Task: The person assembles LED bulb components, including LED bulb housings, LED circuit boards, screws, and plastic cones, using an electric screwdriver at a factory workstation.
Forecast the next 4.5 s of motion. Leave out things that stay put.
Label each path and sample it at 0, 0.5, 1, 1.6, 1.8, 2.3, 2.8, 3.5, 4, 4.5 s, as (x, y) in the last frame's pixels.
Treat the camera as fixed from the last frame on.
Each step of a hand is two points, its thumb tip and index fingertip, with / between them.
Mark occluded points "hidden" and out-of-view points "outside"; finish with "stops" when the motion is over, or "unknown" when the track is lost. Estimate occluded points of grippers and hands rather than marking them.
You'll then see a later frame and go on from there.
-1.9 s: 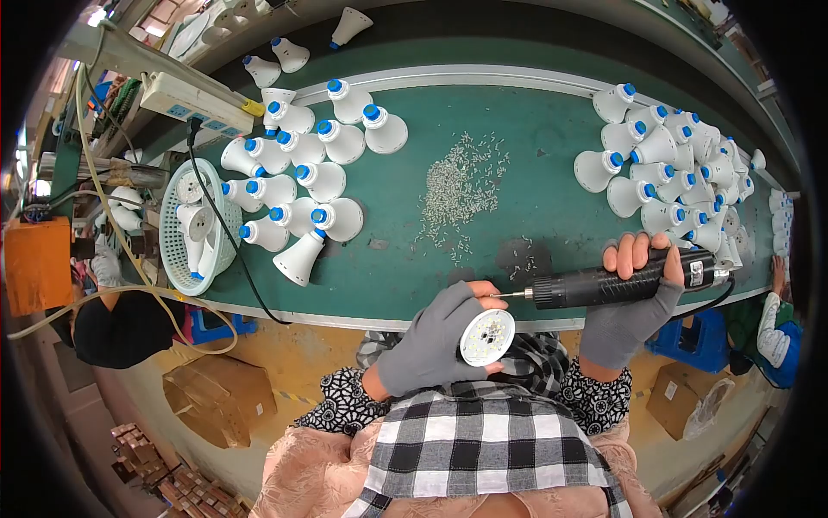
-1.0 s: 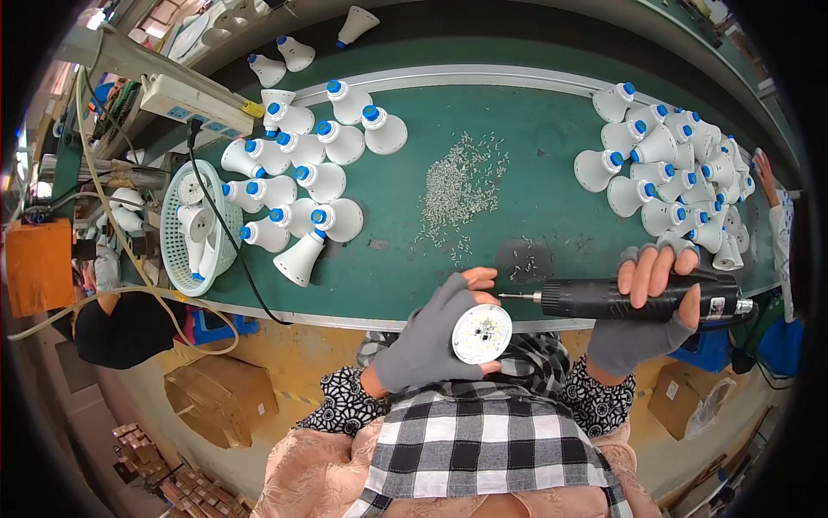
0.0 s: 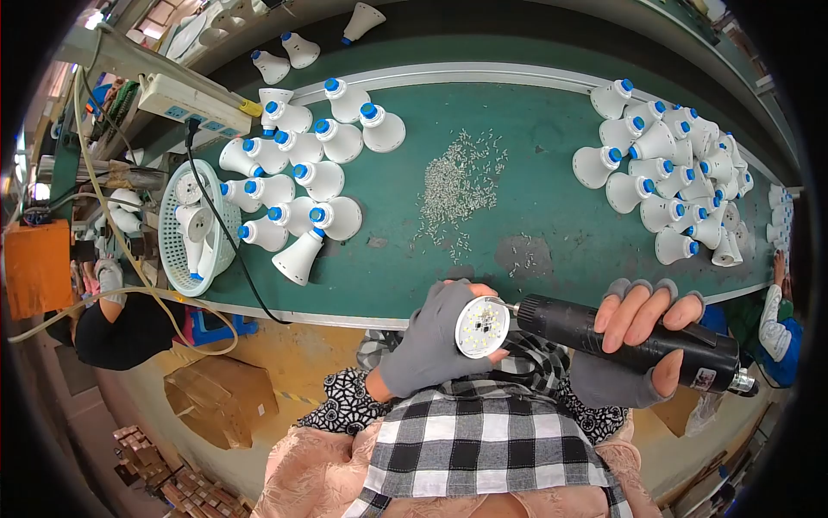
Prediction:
black electric screwdriver: (631, 339) (634, 342) (642, 347) (653, 324) (648, 326) (640, 332) (627, 312) (623, 264) (619, 265) (632, 296)
white LED bulb housing with blue cap: (483, 326) (488, 331) (490, 331) (643, 144) (697, 149) (680, 184) stops
white LED bulb housing with blue cap: (362, 22) (362, 22) (362, 22) (362, 22) (362, 22) hidden hidden (463, 311) (483, 306) (519, 326)
left hand: (500, 354)/(491, 296) (505, 362)/(501, 301) (506, 367)/(501, 305) (682, 182)/(666, 123) (715, 178)/(710, 129) (447, 13)/outside (430, 9)/(405, 14) (458, 312)/(476, 296) (496, 343)/(493, 292) (524, 363)/(530, 302)
right hand: (680, 361)/(676, 316) (669, 361)/(667, 323) (647, 380)/(653, 317) (675, 300)/(669, 297) (666, 307)/(659, 305) (664, 309)/(657, 305) (652, 286)/(641, 285) (654, 246)/(646, 238) (658, 250)/(647, 245) (683, 279)/(670, 272)

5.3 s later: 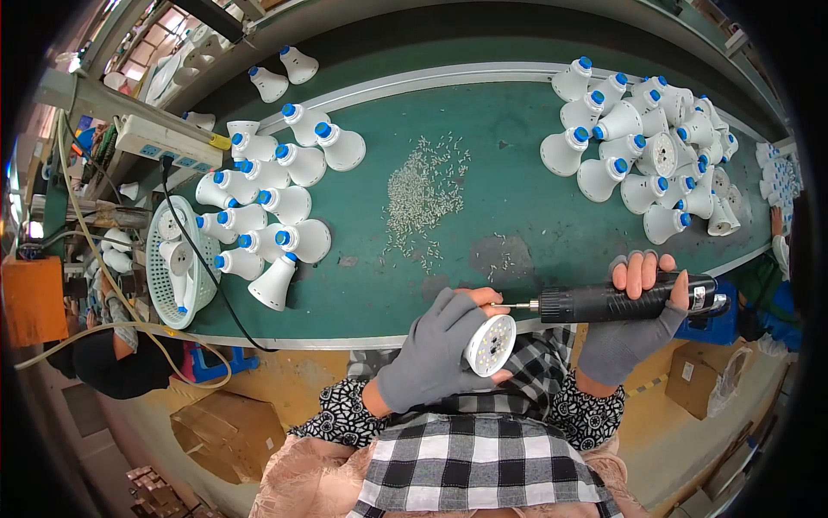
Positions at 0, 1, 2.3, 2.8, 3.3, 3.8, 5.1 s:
black electric screwdriver: (626, 302) (627, 300) (632, 314) (627, 313) (628, 313) (627, 313) (621, 334)
white LED bulb housing with blue cap: (490, 346) (492, 343) (471, 316) (470, 321) (471, 322) stops
left hand: (502, 373)/(508, 311) (503, 371)/(508, 309) (496, 347)/(479, 285) (493, 352)/(476, 290) (493, 353)/(478, 292) (493, 352)/(479, 292) (494, 354)/(484, 297)
right hand: (684, 276)/(668, 264) (684, 279)/(670, 262) (697, 305)/(682, 282) (690, 303)/(677, 279) (690, 304)/(675, 282) (690, 306)/(675, 282) (624, 378)/(639, 330)

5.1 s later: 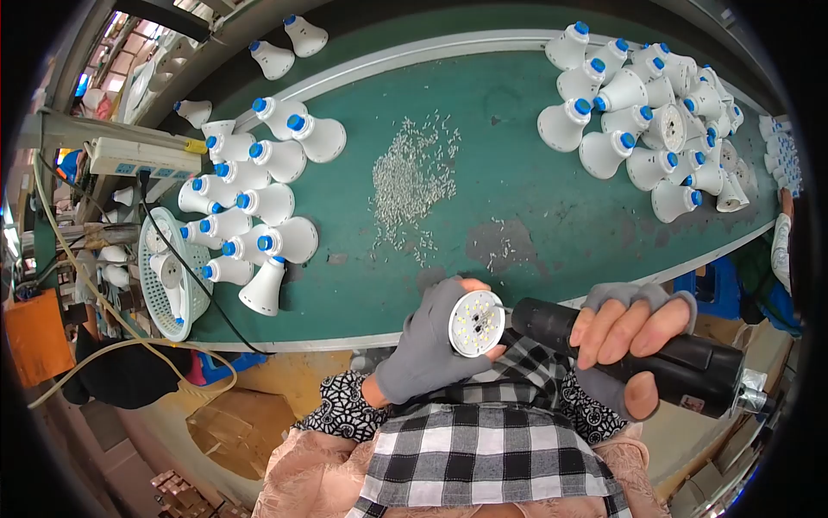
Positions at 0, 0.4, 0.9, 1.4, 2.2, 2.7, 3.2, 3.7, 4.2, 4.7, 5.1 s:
black electric screwdriver: (634, 352) (614, 258) (594, 255) (626, 295) (627, 298) (634, 290) (624, 336) (617, 353) (632, 294) (617, 270) (633, 286)
white LED bulb housing with blue cap: (476, 324) (401, 292) (416, 299) (458, 331) (470, 340) (458, 333) (457, 329) (465, 333) (484, 325) (525, 333) (515, 317)
left hand: (496, 353)/(483, 292) (359, 309)/(428, 257) (435, 337)/(433, 278) (472, 388)/(491, 299) (487, 381)/(491, 303) (473, 383)/(478, 296) (481, 368)/(475, 299) (489, 367)/(479, 302) (493, 357)/(504, 293) (529, 308)/(548, 302) (516, 292)/(532, 288)
right hand: (633, 405)/(653, 345) (652, 251)/(650, 222) (632, 241)/(628, 216) (699, 293)/(684, 258) (701, 291)/(682, 258) (704, 281)/(684, 253) (698, 352)/(684, 322) (675, 399)/(674, 338) (722, 292)/(703, 259) (698, 263)/(677, 235) (715, 288)/(702, 253)

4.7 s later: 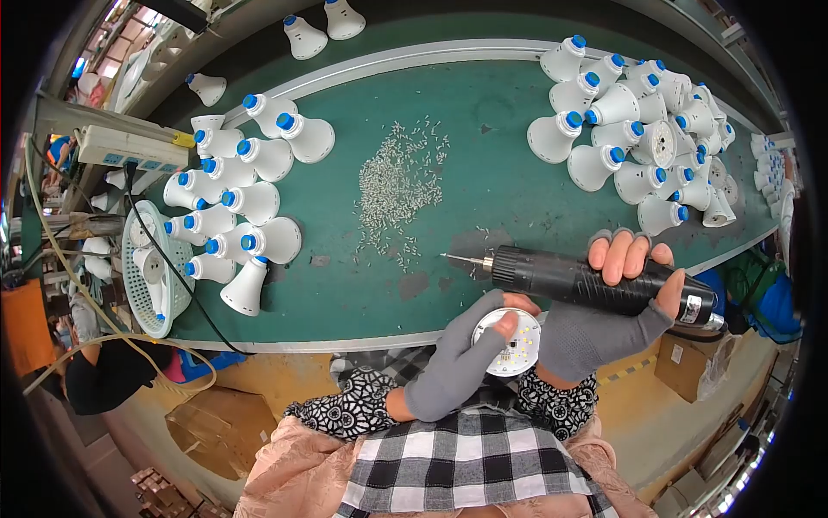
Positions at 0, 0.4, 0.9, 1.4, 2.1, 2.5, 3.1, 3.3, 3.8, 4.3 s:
black electric screwdriver: (602, 284) (617, 299) (617, 370) (611, 376) (604, 375) (607, 374) (650, 351) (597, 288) (510, 305) (501, 311)
white LED bulb housing with blue cap: (507, 342) (498, 326) (464, 312) (468, 306) (474, 306) (476, 307) (463, 306) (452, 312) (446, 302) (442, 280)
left hand: (512, 318)/(531, 312) (499, 302)/(515, 297) (478, 300)/(477, 281) (482, 293)/(482, 276) (486, 294)/(485, 278) (487, 293)/(488, 278) (480, 292)/(481, 276) (455, 268)/(465, 275) (409, 239)/(458, 252) (464, 277)/(456, 250)
right hand: (683, 278)/(663, 251) (699, 303)/(688, 270) (688, 417)/(684, 374) (669, 439)/(674, 385) (643, 444)/(664, 384) (635, 434)/(657, 382) (696, 388)/(702, 325) (545, 307)/(562, 248) (475, 308)/(479, 281) (461, 306)/(480, 278)

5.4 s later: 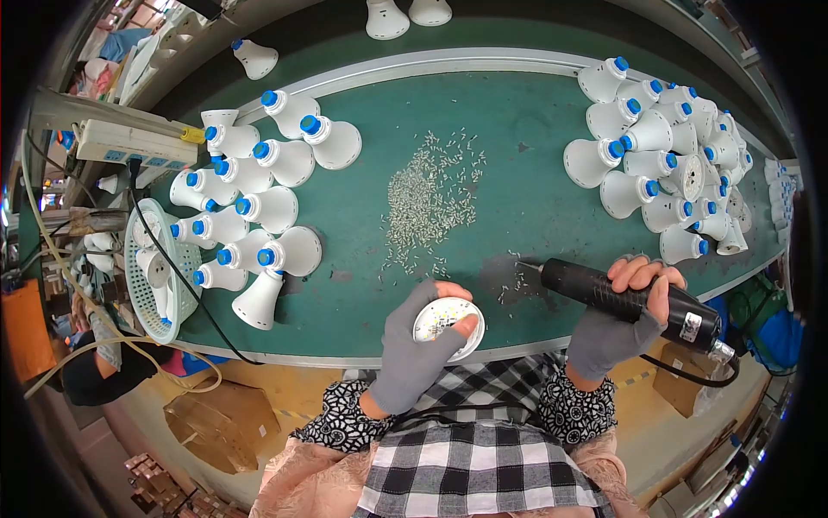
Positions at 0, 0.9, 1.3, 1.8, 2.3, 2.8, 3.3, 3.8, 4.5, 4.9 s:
black electric screwdriver: (627, 300) (648, 337) (649, 340) (649, 337) (636, 394) (623, 410) (618, 417) (619, 417) (634, 433) (648, 339)
white LED bulb housing with blue cap: (449, 329) (486, 354) (486, 353) (486, 356) (475, 335) (479, 335) (478, 335) (483, 336) (484, 334) (477, 304)
left hand: (470, 322)/(465, 302) (505, 366)/(517, 322) (502, 363)/(517, 321) (500, 364)/(517, 326) (497, 334)/(492, 313) (497, 333)/(491, 312) (490, 325)/(490, 312) (495, 328)/(494, 313) (495, 327)/(494, 310) (423, 271)/(491, 272)
right hand: (662, 286)/(664, 272) (707, 330)/(703, 306) (708, 333)/(704, 311) (707, 331)/(705, 305) (689, 415)/(693, 383) (658, 452)/(678, 404) (647, 461)/(675, 412) (643, 451)/(670, 408) (621, 461)/(665, 409) (696, 315)/(689, 305)

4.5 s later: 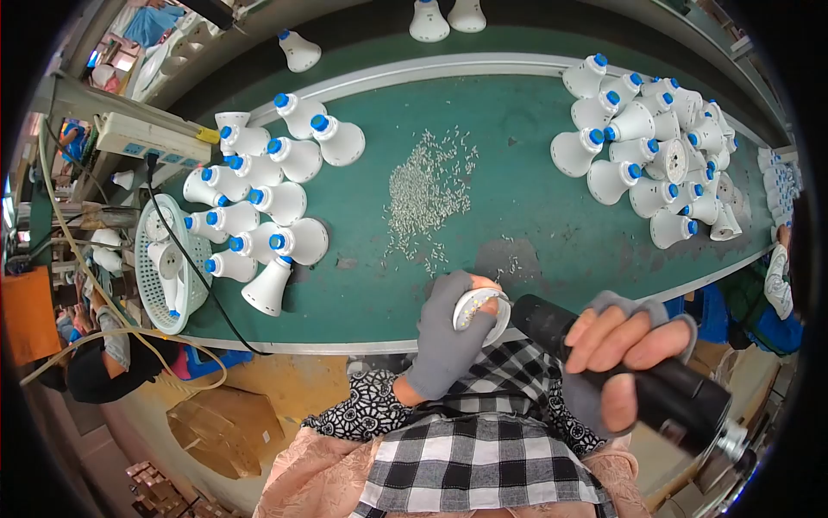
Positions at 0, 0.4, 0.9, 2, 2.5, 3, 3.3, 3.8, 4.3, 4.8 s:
black electric screwdriver: (627, 372) (639, 305) (607, 287) (610, 284) (605, 284) (605, 283) (609, 282) (607, 280) (609, 290) (634, 303)
white LED bulb housing with blue cap: (483, 316) (474, 283) (479, 267) (656, 111) stops
pair of white LED bulb housings with blue caps: (448, 18) (448, 18) (448, 18) (448, 18) (415, 52) (384, 37) (364, 70) (337, 122) stops
white LED bulb housing with blue cap: (300, 52) (300, 52) (300, 52) (300, 52) (300, 52) (300, 52) (300, 52) (329, 45) (386, 37) (518, 321)
left hand: (491, 302)/(489, 288) (420, 244)/(484, 249) (443, 223)/(497, 231) (476, 29)/(485, 14) (402, 42)/(402, 40) (351, 50)/(363, 33) (352, 64)/(353, 55) (370, 45)/(368, 11) (380, 68)/(380, 13) (527, 335)/(524, 283)
right hand: (618, 398)/(657, 349) (683, 278)/(675, 268) (633, 260)/(624, 255) (631, 268)/(622, 258) (629, 264)/(623, 254) (628, 263)/(621, 254) (632, 263)/(623, 255) (630, 263)/(620, 252) (630, 274)/(626, 261) (570, 304)/(592, 250)

